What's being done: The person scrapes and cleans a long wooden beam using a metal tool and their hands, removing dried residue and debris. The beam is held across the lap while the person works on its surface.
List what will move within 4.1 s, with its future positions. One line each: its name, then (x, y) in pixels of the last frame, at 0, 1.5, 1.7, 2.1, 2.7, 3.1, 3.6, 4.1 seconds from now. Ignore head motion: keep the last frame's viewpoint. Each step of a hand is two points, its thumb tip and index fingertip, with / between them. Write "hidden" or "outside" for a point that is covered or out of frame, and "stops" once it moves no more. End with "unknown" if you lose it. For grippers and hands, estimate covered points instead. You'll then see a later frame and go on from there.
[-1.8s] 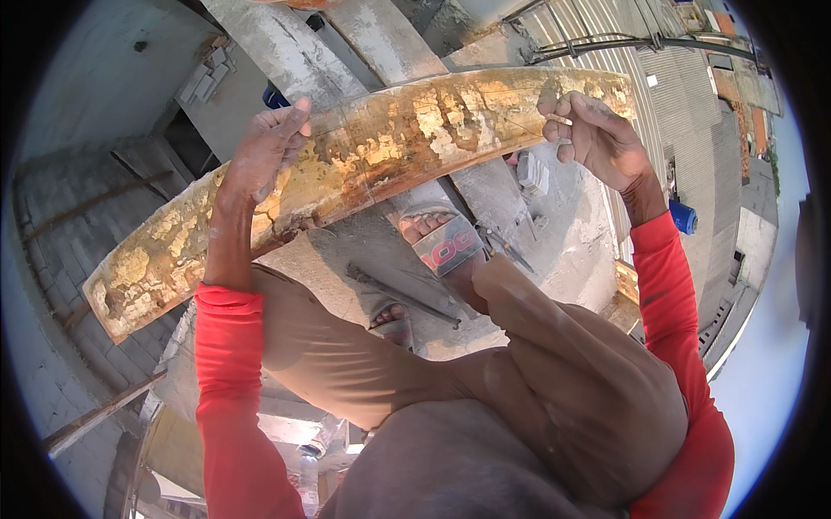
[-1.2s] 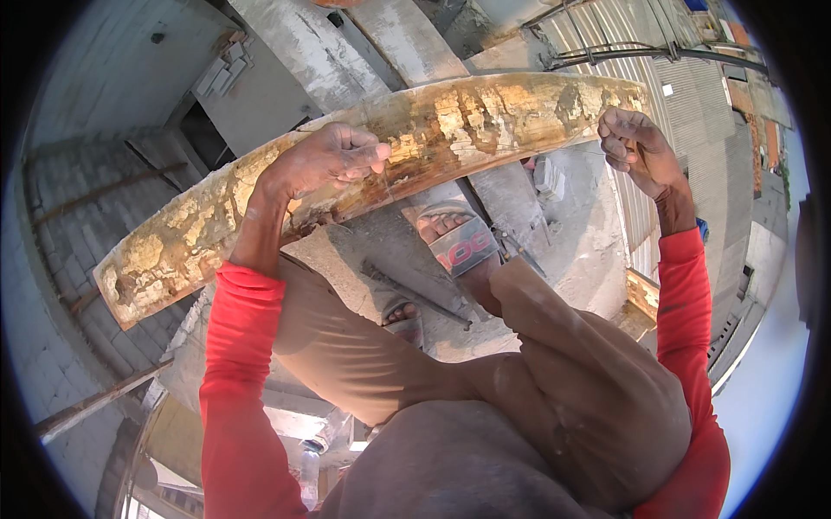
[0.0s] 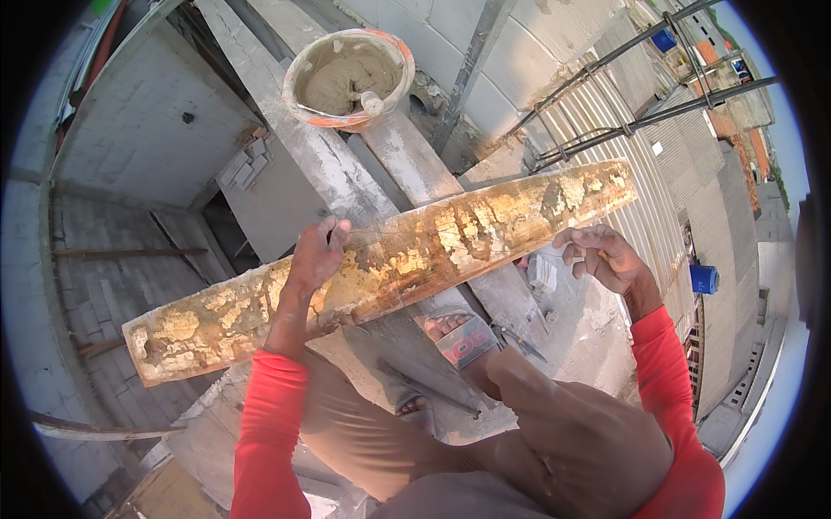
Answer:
thin metal tie wire: (448, 234) (389, 226) (341, 237) (284, 304) (298, 266) (299, 250) (315, 261) (430, 291)
left hand: (346, 222)/(335, 238) (141, 329)/(163, 306) (191, 280)/(219, 262) (208, 265)/(228, 262) (229, 234)/(253, 229) (228, 241)/(251, 232) (227, 245)/(241, 241) (373, 240)/(391, 252)
right hand: (575, 233)/(567, 247) (388, 221)/(389, 232) (339, 231)/(339, 240) (357, 336)/(360, 340) (344, 291)/(352, 292) (362, 260)/(366, 262) (391, 264)/(392, 259) (466, 325)/(458, 319)

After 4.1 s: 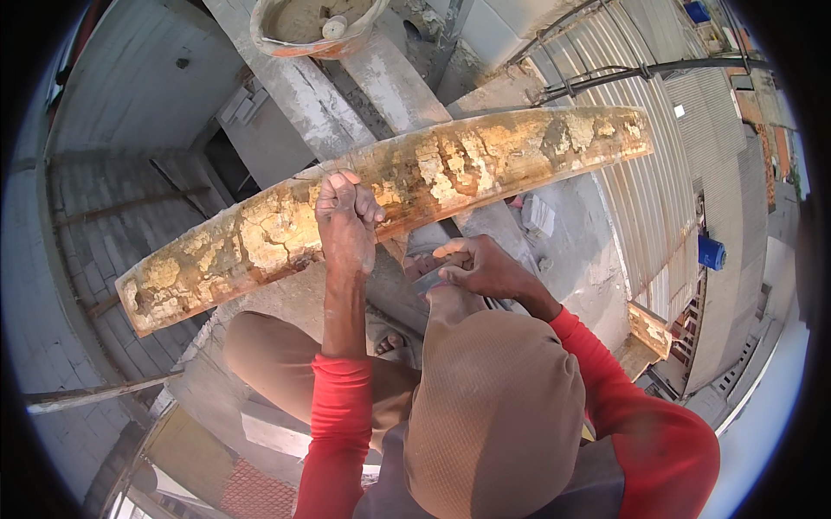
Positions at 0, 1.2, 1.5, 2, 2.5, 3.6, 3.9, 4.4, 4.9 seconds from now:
thin metal tie wire: (403, 227) (449, 170) (415, 148) (424, 151) (428, 149) (424, 152) (421, 151) (422, 143) (414, 141)
left hand: (337, 172)/(358, 185) (429, 141)/(419, 135) (414, 127)/(384, 133) (427, 137)/(394, 140) (430, 132)/(393, 138) (432, 141)/(400, 150) (430, 145)/(400, 149) (426, 134)/(396, 156) (426, 129)/(407, 132)
right hand: (443, 266)/(436, 258) (512, 243)/(510, 245) (517, 305)/(515, 307) (510, 297)/(509, 299) (494, 277)/(492, 279) (477, 218)/(470, 218) (483, 222)/(475, 221) (489, 228)/(479, 229) (481, 217)/(473, 222)

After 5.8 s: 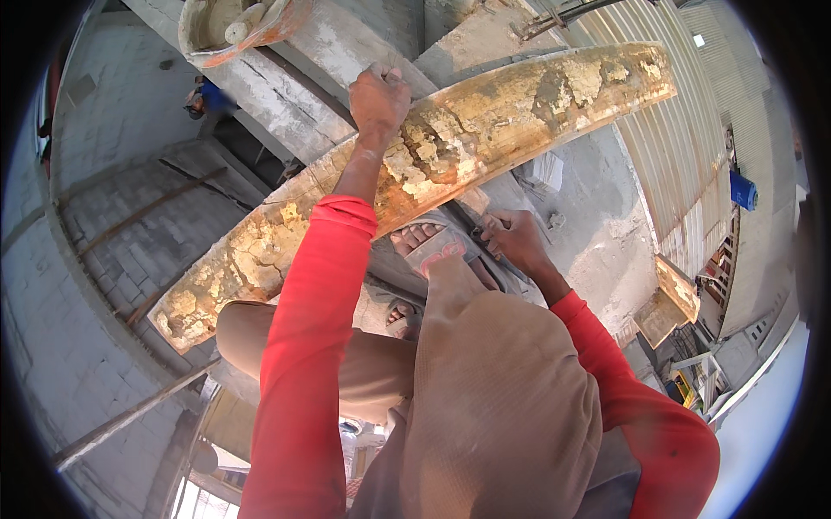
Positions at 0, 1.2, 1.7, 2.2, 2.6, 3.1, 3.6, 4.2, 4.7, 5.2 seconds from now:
thin metal tie wire: (413, 110) (435, 129) (457, 156) (493, 179) (492, 185) (500, 178) (427, 236) (551, 129) (444, 115) (438, 106)
thin metal tie wire: hidden hidden hidden hidden (379, 310) (272, 226) (367, 214) (467, 122) (437, 128) (425, 120)
left hand: (397, 76)/(390, 81) (427, 91)/(425, 99) (471, 164)/(471, 157) (404, 263)/(403, 265) (385, 311)/(396, 322) (272, 221)/(305, 226) (342, 197)/(373, 191) (455, 115)/(466, 115) (442, 132)/(441, 133) (418, 126)/(413, 125)
right hand: (489, 218)/(482, 226) (476, 202)/(472, 210) (496, 189)/(489, 200) (498, 183)/(500, 196) (494, 184)/(499, 196) (500, 182)/(503, 198) (431, 251)/(431, 245) (555, 136)/(548, 125) (456, 122)/(445, 109) (462, 116)/(447, 101)

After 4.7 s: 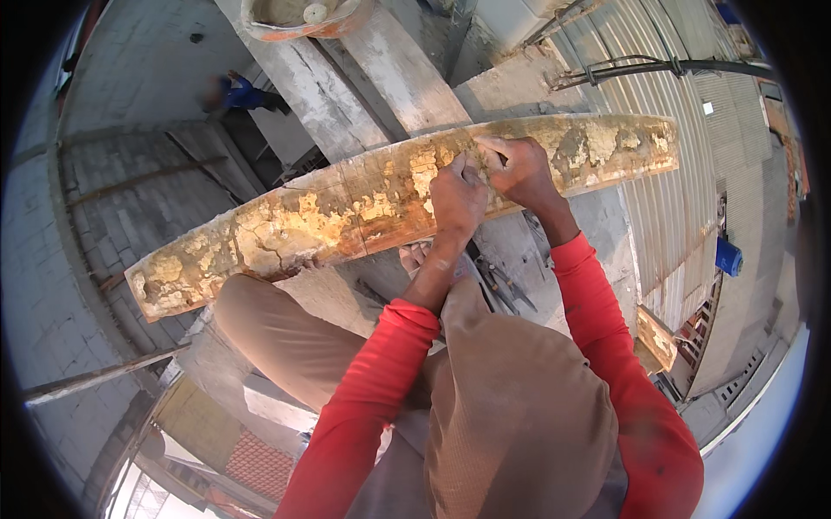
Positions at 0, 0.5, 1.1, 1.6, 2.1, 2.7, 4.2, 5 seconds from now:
thin metal tie wire: (467, 156) (458, 146) (467, 155) (464, 150) (462, 142) (461, 140) (485, 148) (476, 148)
left hand: (471, 161)/(468, 162) (452, 150)/(446, 148) (453, 152)/(462, 151) (453, 153)/(458, 147) (451, 146)/(458, 135) (469, 146)/(473, 155) (481, 154)/(480, 164) (468, 152)/(480, 154)
right hand: (487, 155)/(480, 140) (492, 150)/(481, 134) (485, 159)/(476, 138) (471, 147)/(473, 138) (472, 147)/(469, 131) (465, 136)/(480, 143) (491, 138)/(486, 147) (490, 143)/(484, 148)

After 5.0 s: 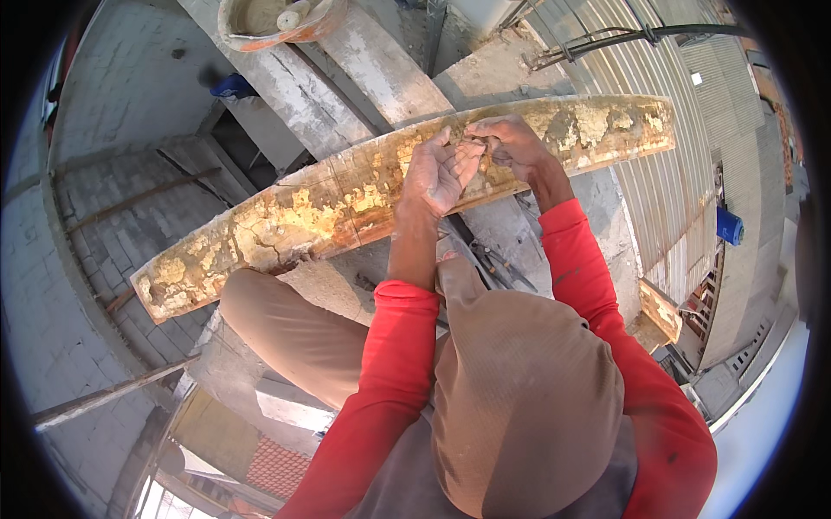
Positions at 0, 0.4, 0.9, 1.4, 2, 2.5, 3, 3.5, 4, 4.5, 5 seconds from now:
thin metal tie wire: (461, 135) (464, 148) (473, 143) (473, 139) (479, 149) (480, 147) (478, 147) (483, 158) (498, 150) (496, 165) (509, 196)
left hand: (453, 139)/(467, 141) (453, 147)/(462, 144) (467, 145)/(459, 158) (469, 147)/(470, 157) (469, 155)/(474, 158) (476, 151)/(481, 156) (469, 141)/(461, 153) (477, 121)/(481, 133) (476, 139)/(475, 148) (470, 130)/(478, 136) (444, 234)/(435, 237)
right hand: (475, 128)/(470, 134) (476, 129)/(469, 136) (479, 130)/(472, 130) (478, 126)/(474, 127) (480, 127)/(475, 130) (484, 131)/(478, 134) (490, 154)/(487, 153) (487, 188)/(486, 189) (514, 148)/(519, 164) (509, 183)/(509, 190) (526, 206)/(515, 210)

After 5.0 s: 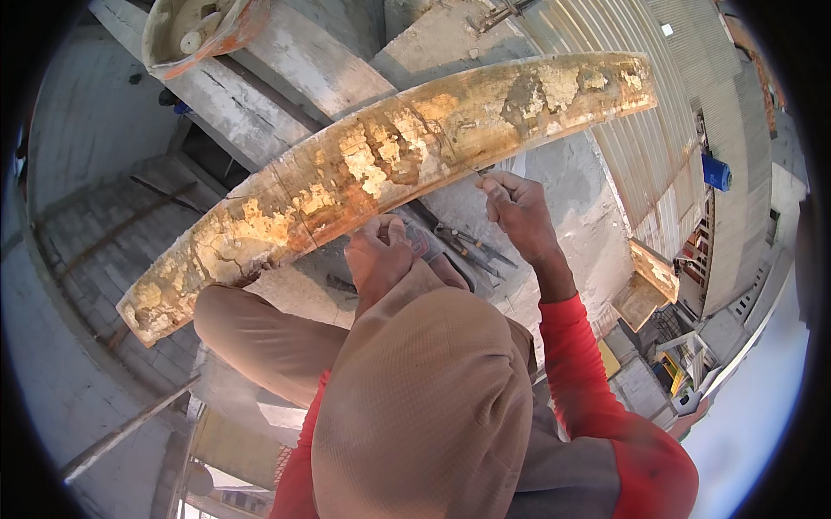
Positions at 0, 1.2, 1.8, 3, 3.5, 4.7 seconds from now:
thin metal tie wire: (418, 123) (418, 123) (418, 123) (414, 141) (419, 141) (425, 143)
thin metal tie wire: (467, 175) (467, 175) (467, 163) (442, 190) (453, 199) (444, 202)
left hand: (404, 224)/(397, 227) (464, 213)/(468, 230) (474, 222)/(475, 239) (432, 188)/(435, 200) (442, 190)/(443, 200) (431, 187)/(440, 192)
right hand: (487, 184)/(477, 190) (473, 159)/(464, 166) (464, 134)/(458, 139) (444, 199)/(449, 199) (451, 219)/(455, 209) (446, 210)/(453, 215)

